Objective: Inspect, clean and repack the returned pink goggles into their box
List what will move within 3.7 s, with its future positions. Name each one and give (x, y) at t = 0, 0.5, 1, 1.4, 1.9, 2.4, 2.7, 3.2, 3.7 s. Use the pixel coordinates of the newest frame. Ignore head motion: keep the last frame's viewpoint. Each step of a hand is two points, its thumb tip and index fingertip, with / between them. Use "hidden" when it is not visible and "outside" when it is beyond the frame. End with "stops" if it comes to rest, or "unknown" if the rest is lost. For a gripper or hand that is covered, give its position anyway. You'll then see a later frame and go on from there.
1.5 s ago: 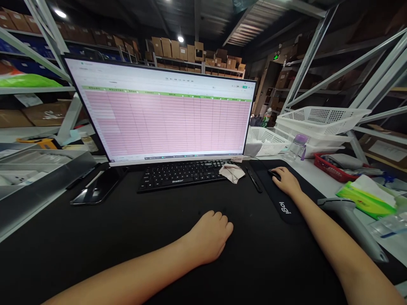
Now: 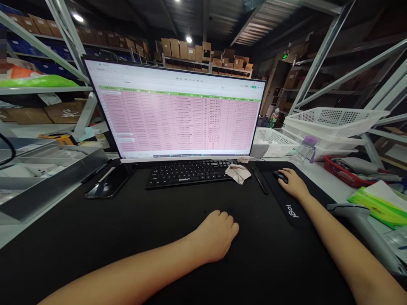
left hand: (231, 241)/(229, 234) (231, 241)/(229, 234) (231, 241)/(228, 234) (232, 242)/(228, 235) (231, 241)/(228, 234) (229, 235)/(226, 229) (205, 204)/(205, 200) (185, 190)/(183, 177) (178, 187)/(173, 175)

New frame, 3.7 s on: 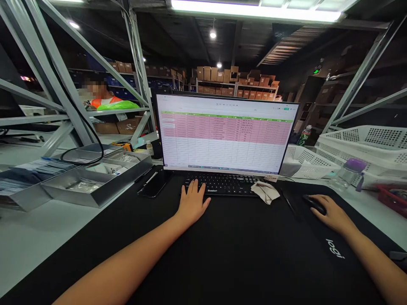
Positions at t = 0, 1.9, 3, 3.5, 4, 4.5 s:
right hand: (312, 207)/(308, 197) (313, 208)/(310, 199) (316, 204)/(316, 196) stops

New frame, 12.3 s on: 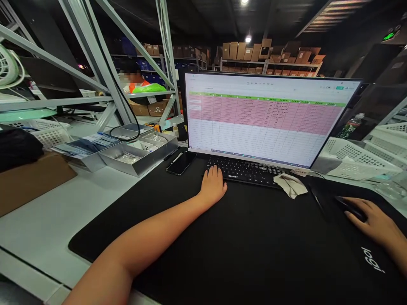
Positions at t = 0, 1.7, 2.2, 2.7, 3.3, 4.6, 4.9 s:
black computer mouse: (352, 209) hidden hidden (356, 206) (357, 205) (362, 208) (359, 206)

